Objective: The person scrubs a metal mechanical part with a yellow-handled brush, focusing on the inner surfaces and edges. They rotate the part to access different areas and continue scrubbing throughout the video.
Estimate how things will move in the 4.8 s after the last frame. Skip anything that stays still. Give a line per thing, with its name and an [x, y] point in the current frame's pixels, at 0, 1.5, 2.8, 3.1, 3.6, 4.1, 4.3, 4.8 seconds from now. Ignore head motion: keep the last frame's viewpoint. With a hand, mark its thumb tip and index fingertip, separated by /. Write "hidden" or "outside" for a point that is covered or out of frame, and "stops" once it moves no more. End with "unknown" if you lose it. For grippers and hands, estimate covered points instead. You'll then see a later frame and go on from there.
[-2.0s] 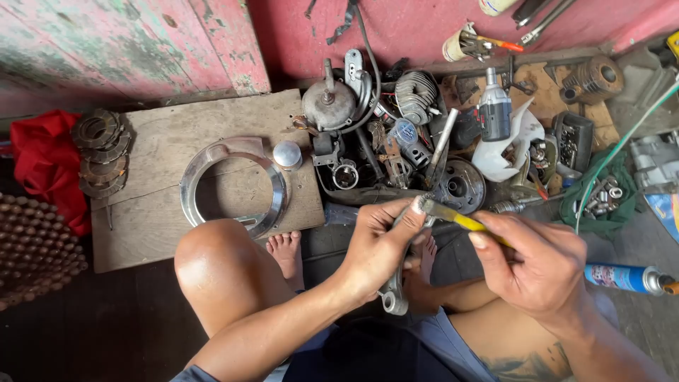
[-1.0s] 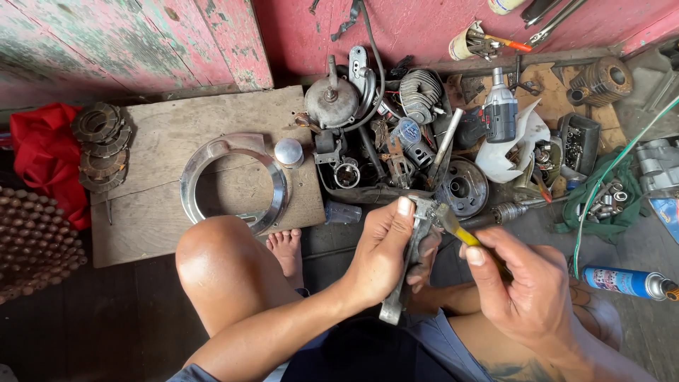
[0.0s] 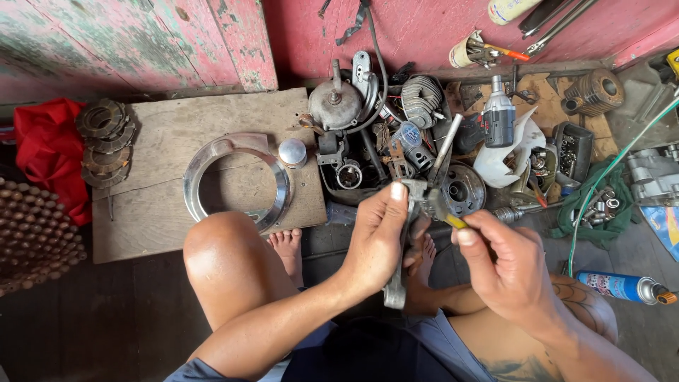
yellow-handled wire brush: [464, 227] [463, 224] [458, 239] [459, 237] [460, 234] [461, 235] [462, 249] [459, 244]
right hand: [461, 235]/[456, 233] [458, 229]/[460, 245] [458, 233]/[454, 261] [457, 233]/[458, 259] [462, 222]/[449, 251] [458, 233]/[475, 258] [458, 234]/[457, 262] [452, 238]/[452, 264]

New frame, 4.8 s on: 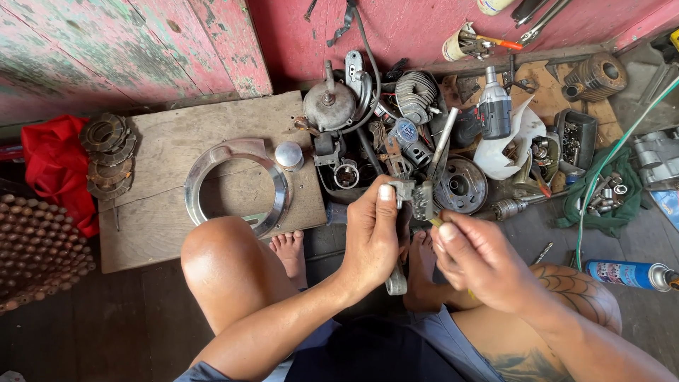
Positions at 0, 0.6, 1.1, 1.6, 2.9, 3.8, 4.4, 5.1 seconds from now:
yellow-handled wire brush: [448, 238] [448, 222] [447, 221] [466, 231] [462, 234] stops
left hand: [388, 186]/[401, 213] [389, 190]/[400, 218] [388, 186]/[399, 222] [406, 191]/[407, 230] [403, 190]/[413, 234] [405, 189]/[413, 231] [405, 192]/[416, 234] [402, 190]/[417, 225]
right hand: [440, 232]/[443, 258] [436, 229]/[449, 237] [442, 230]/[458, 241] [460, 231]/[482, 255] [454, 230]/[478, 259] stops

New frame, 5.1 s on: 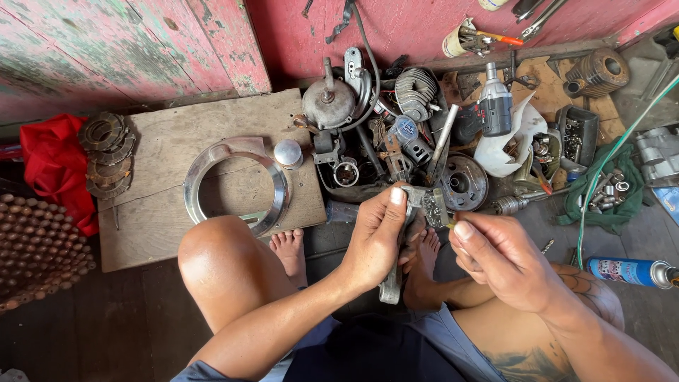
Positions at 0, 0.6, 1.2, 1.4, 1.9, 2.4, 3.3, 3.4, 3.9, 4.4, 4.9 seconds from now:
left hand: [401, 189]/[416, 224] [398, 191]/[421, 224] [398, 188]/[420, 224] [397, 189]/[420, 217] [396, 190]/[420, 220] [397, 186]/[416, 227] [397, 184]/[410, 219] stops
right hand: [458, 228]/[477, 258] [460, 219]/[471, 261] [458, 222]/[466, 262] [459, 220]/[468, 261] [458, 221]/[466, 263] [455, 220]/[461, 260] [451, 224]/[465, 258] [454, 223]/[469, 255] [455, 227]/[466, 261] stops

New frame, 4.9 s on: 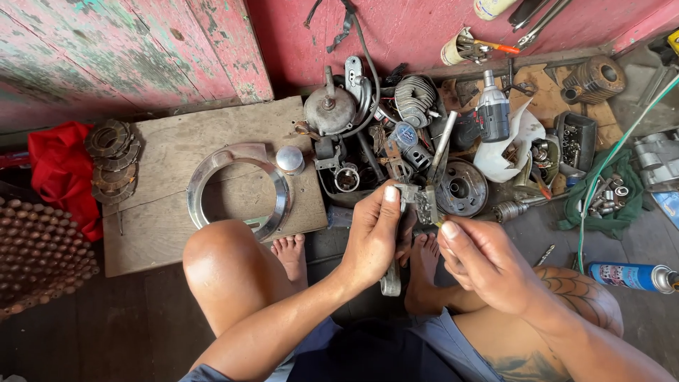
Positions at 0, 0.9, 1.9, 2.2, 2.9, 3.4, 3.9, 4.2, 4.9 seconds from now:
yellow-handled wire brush: [449, 235] [450, 232] [447, 232] [447, 226] [449, 228] [446, 231] [465, 219] [472, 221] [472, 233]
left hand: [396, 187]/[403, 221] [389, 191]/[412, 216] [390, 187]/[413, 214] [386, 186]/[411, 207] [387, 186]/[411, 207] [390, 188]/[410, 221] [398, 187]/[401, 215] [399, 192]/[404, 211] [400, 193]/[407, 206]
right hand: [444, 229]/[459, 263] [450, 218]/[457, 258] [447, 217]/[452, 258] [451, 216]/[455, 254] [450, 216]/[457, 255] [447, 218]/[452, 259] [457, 223]/[482, 245] [463, 224]/[492, 248] [459, 236]/[484, 254]

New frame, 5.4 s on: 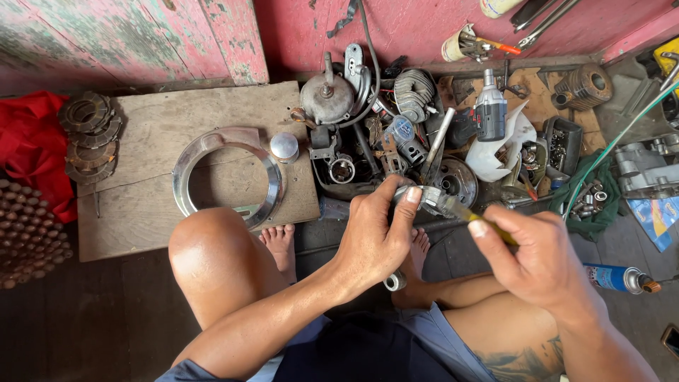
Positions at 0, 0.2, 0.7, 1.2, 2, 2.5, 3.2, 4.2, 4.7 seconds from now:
yellow-handled wire brush: [484, 224] [487, 222] [479, 236] [481, 228] [485, 226] [487, 227] [492, 220] [486, 230] [498, 222]
left hand: [415, 190]/[412, 207] [417, 191]/[415, 206] [419, 188]/[416, 211] [420, 191]/[421, 212] [420, 190]/[416, 215] [420, 191]/[419, 214] [422, 191]/[419, 217] [423, 192]/[419, 216] [426, 194]/[424, 216]
right hand: [475, 228]/[498, 251] [478, 224]/[506, 249] [464, 238]/[487, 257] [469, 230]/[499, 254] [474, 230]/[503, 252] [476, 232]/[496, 253] [483, 224]/[509, 249] [478, 234]/[503, 253] [486, 227]/[511, 249]

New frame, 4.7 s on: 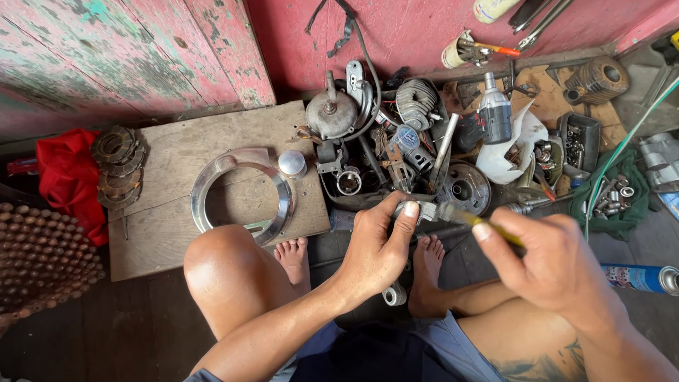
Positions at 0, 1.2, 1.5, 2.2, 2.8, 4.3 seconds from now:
curved metal brake shoe: [394, 242] [396, 245] [392, 241] [401, 236] [365, 199] [353, 192]
yellow-handled wire brush: [491, 227] [491, 227] [518, 213] [475, 195] [433, 251] [459, 216]
left hand: [414, 203]/[417, 224] [418, 209]/[423, 229] [404, 203]/[403, 231] [399, 187]/[420, 229] [331, 162]/[390, 170] [316, 150]/[370, 149]
right hand: [480, 232]/[506, 253] [480, 231]/[510, 255] [508, 211]/[528, 245] [455, 204]/[455, 192] [448, 269]/[424, 239] [429, 246]/[437, 208]

